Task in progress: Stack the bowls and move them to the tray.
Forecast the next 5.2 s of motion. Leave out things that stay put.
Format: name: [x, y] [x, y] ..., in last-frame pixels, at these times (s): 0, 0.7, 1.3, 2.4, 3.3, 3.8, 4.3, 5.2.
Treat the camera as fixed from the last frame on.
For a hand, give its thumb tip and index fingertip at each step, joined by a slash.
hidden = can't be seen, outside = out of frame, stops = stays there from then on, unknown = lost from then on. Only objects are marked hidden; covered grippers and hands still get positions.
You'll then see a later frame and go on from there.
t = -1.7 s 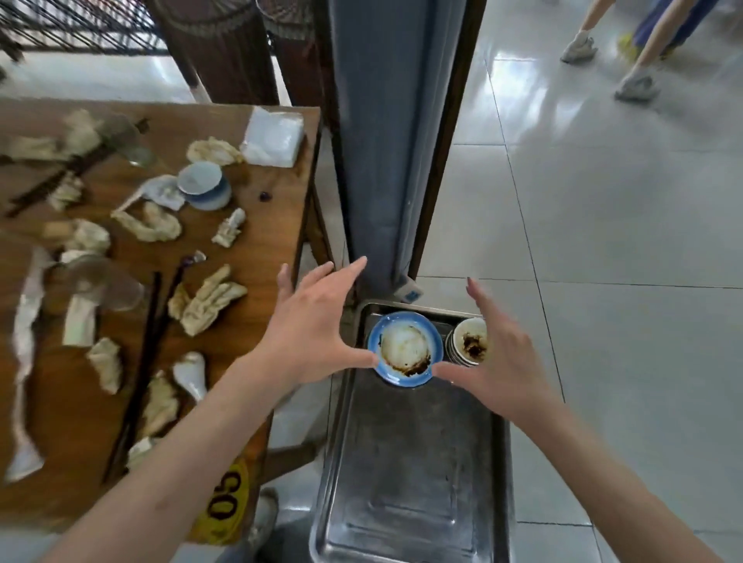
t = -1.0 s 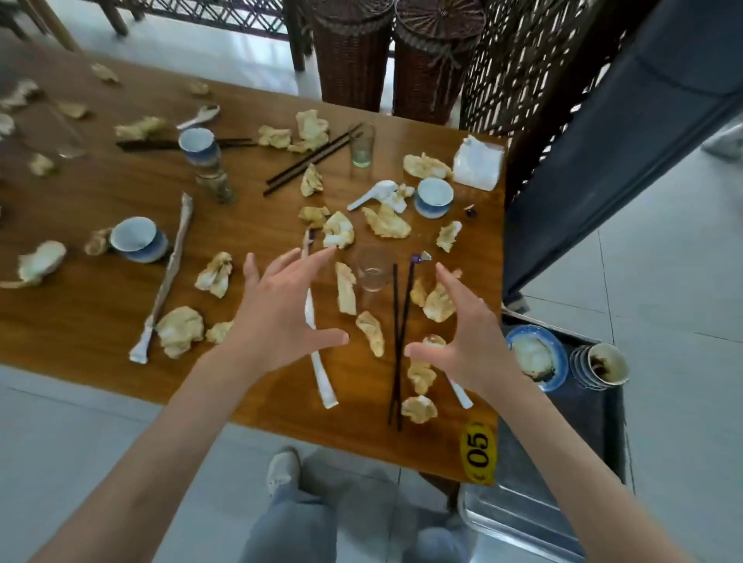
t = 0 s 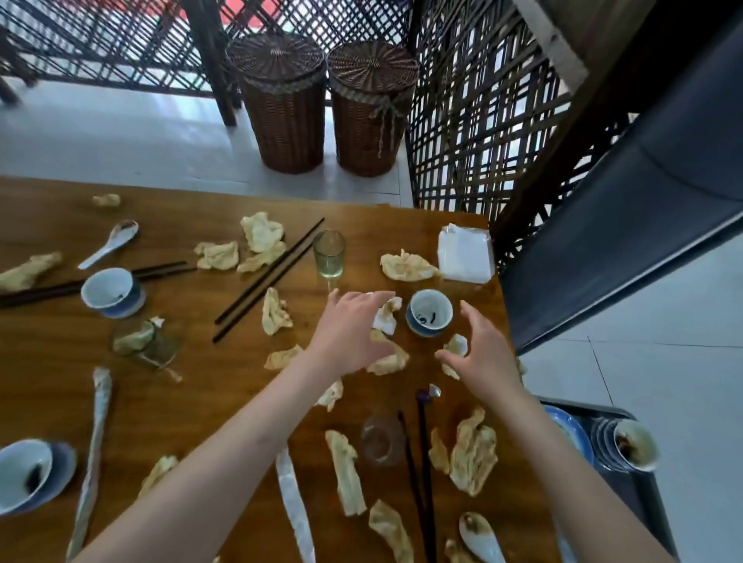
small blue and white ceramic cup: [428, 313] [424, 306] [207, 297] [95, 273] stops
small blue and white ceramic cup: [31, 476] [31, 476] [31, 476] [31, 476] [31, 476] [31, 476] [34, 468] outside
left hand: [398, 343]/[395, 286] [421, 326]/[409, 282] [200, 331]/[193, 265] [87, 302]/[93, 255] [61, 321]/[69, 267] outside/[28, 408] [15, 501]/[29, 432] outside
right hand: [431, 350]/[459, 298] [411, 332]/[433, 291] [189, 343]/[218, 274] [73, 307]/[115, 265] [92, 315]/[133, 243] [53, 423]/[35, 388] [45, 513]/[73, 435] outside

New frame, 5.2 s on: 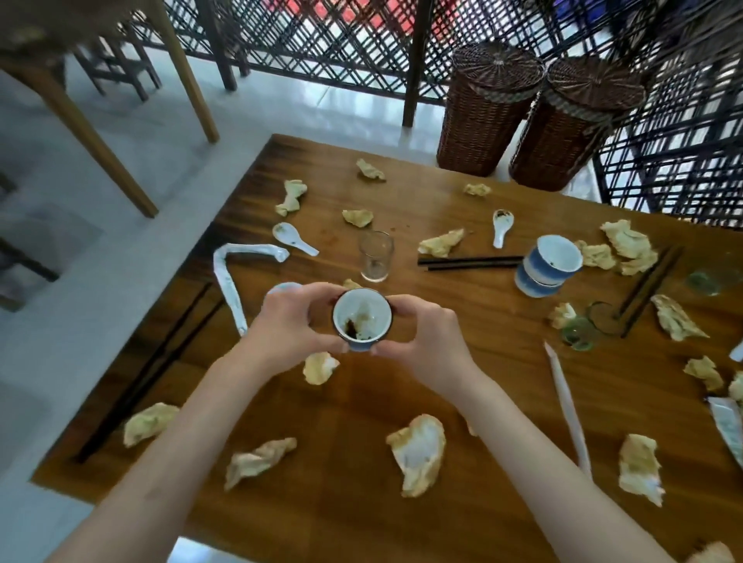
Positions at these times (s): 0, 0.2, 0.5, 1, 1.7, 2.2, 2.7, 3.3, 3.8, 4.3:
small blue and white ceramic cup: [534, 280] [534, 280] [534, 280] [534, 280] [534, 280] [534, 280] [534, 280] [529, 273] [522, 281] [524, 296]
small blue and white ceramic cup: [361, 318] [308, 293] [273, 288] [276, 289] [289, 286] [378, 280] [445, 286] [464, 281] [453, 276] [448, 281]
small blue and white ceramic cup: [283, 290] [283, 290] [283, 290] [283, 290] [287, 315] [372, 312] [437, 317] [455, 311] [446, 310] [441, 320]
left hand: [353, 343]/[349, 285] [302, 318]/[301, 262] [268, 311]/[270, 262] [275, 330]/[281, 268] [312, 323]/[301, 270] [389, 324]/[384, 262] [457, 331]/[442, 267] [482, 328]/[467, 269] [471, 326]/[456, 264] [471, 340]/[451, 270]
right hand: [366, 348]/[376, 299] [315, 322]/[327, 275] [280, 315]/[295, 272] [280, 318]/[296, 276] [290, 316]/[304, 267] [384, 309]/[391, 260] [463, 309]/[460, 261] [519, 269]/[597, 235] [511, 274]/[552, 264] [514, 295]/[555, 256]

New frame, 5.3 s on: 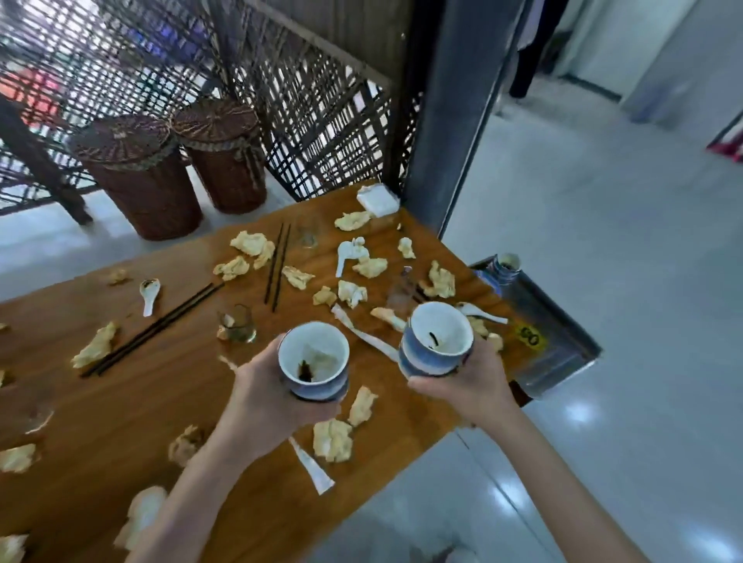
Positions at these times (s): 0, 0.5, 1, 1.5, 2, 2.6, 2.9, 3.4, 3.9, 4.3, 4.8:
small blue and white ceramic cup: [439, 335] [621, 313] [652, 287] [633, 261] [573, 278] [523, 300] [515, 304] stops
small blue and white ceramic cup: [419, 362] [598, 339] [630, 309] [616, 277] [564, 292] [519, 313] [512, 317] hidden hidden hidden hidden
small blue and white ceramic cup: [313, 358] [532, 311] [586, 274] [594, 251] [540, 284] [502, 312] stops
small blue and white ceramic cup: [318, 394] [537, 341] [587, 299] [600, 269] [549, 294] hidden hidden hidden hidden hidden hidden
left hand: [339, 416]/[321, 341] [562, 359]/[522, 303] [605, 306]/[576, 267] [609, 278]/[593, 244] [554, 299]/[536, 279] [516, 323]/[496, 310] [512, 326]/[490, 314] stops
right hand: [405, 382]/[430, 330] [596, 353]/[610, 304] [630, 320]/[645, 287] [622, 283]/[622, 262] [566, 295]/[566, 279] [518, 318]/[522, 298] [512, 322]/[514, 302] stops

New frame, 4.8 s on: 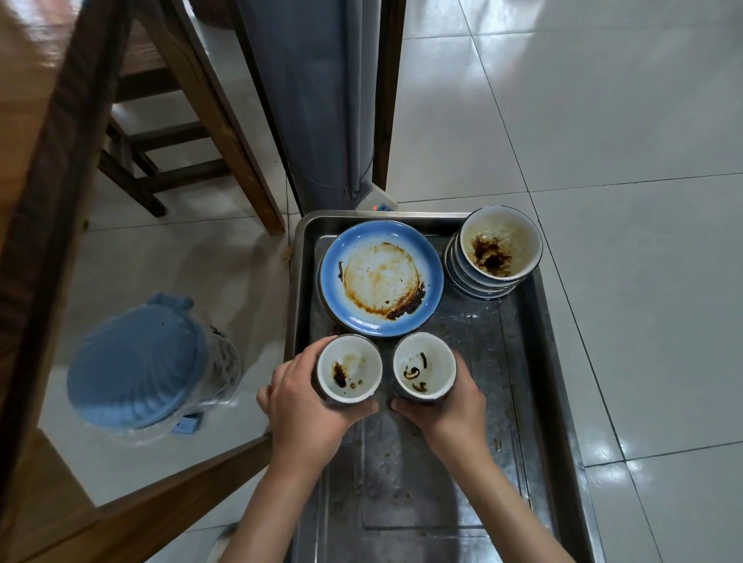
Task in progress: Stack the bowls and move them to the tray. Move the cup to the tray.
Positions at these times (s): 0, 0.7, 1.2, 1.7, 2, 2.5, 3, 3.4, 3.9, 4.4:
left hand: [378, 404]/[336, 337] [378, 403]/[333, 331] [382, 418]/[323, 320] [347, 514]/[255, 287] unknown
right hand: [392, 403]/[419, 356] [395, 411]/[427, 345] [402, 423]/[457, 329] [394, 461]/[458, 269] unknown

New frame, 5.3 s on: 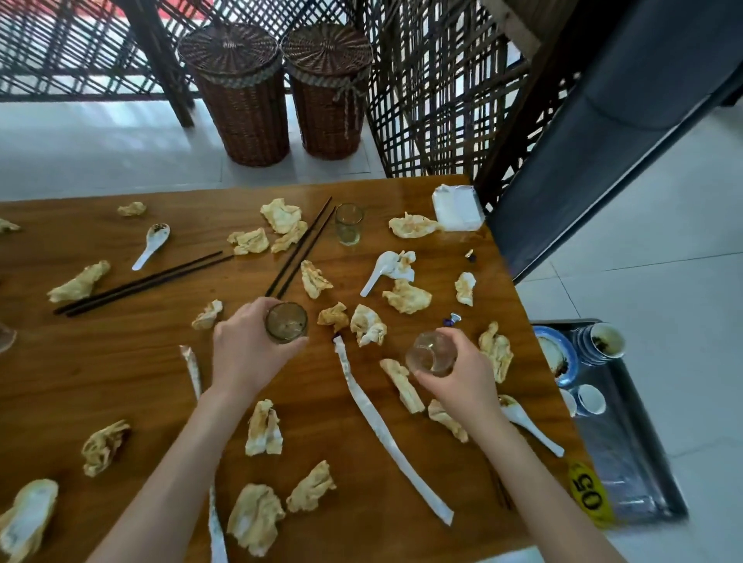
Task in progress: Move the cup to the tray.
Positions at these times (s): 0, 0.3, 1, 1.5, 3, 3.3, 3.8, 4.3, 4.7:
clear drinking glass: [431, 354] [495, 364] [696, 410] [724, 436] [588, 433] stops
green-tinted drinking glass: [286, 323] [394, 341] [642, 398] [679, 425] [560, 436] stops
left hand: [311, 339]/[281, 307] [421, 361]/[395, 324] [683, 420]/[646, 384] [705, 443]/[678, 403] [572, 441]/[553, 426] [571, 442]/[552, 426] [568, 442]/[551, 425] [567, 442]/[550, 424] [570, 448]/[545, 417]
right hand: [408, 367]/[430, 331] [476, 380]/[495, 340] [681, 428]/[687, 387] [709, 449]/[716, 418] [580, 445]/[586, 425] [580, 444]/[586, 423] [581, 445]/[585, 423] [579, 445]/[584, 423] [590, 449]/[596, 416]

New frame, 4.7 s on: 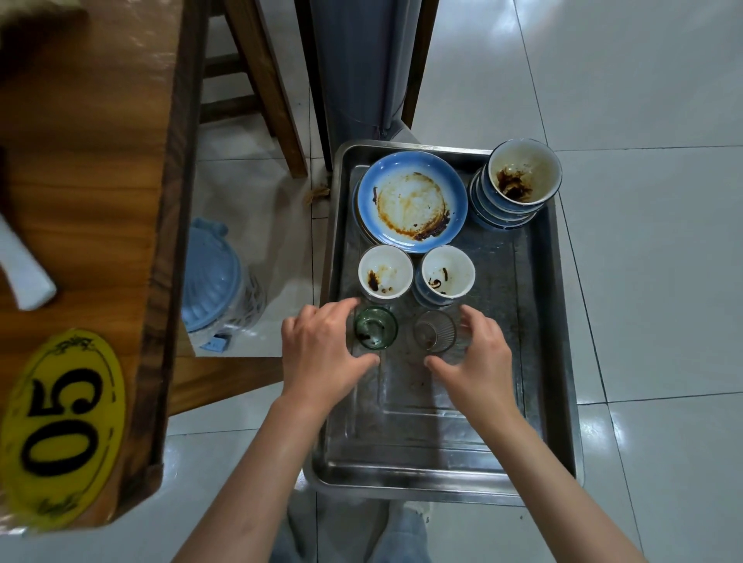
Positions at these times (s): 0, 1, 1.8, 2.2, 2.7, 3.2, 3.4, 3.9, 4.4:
right hand: [425, 357]/[457, 303] [115, 396]/[113, 38] unknown

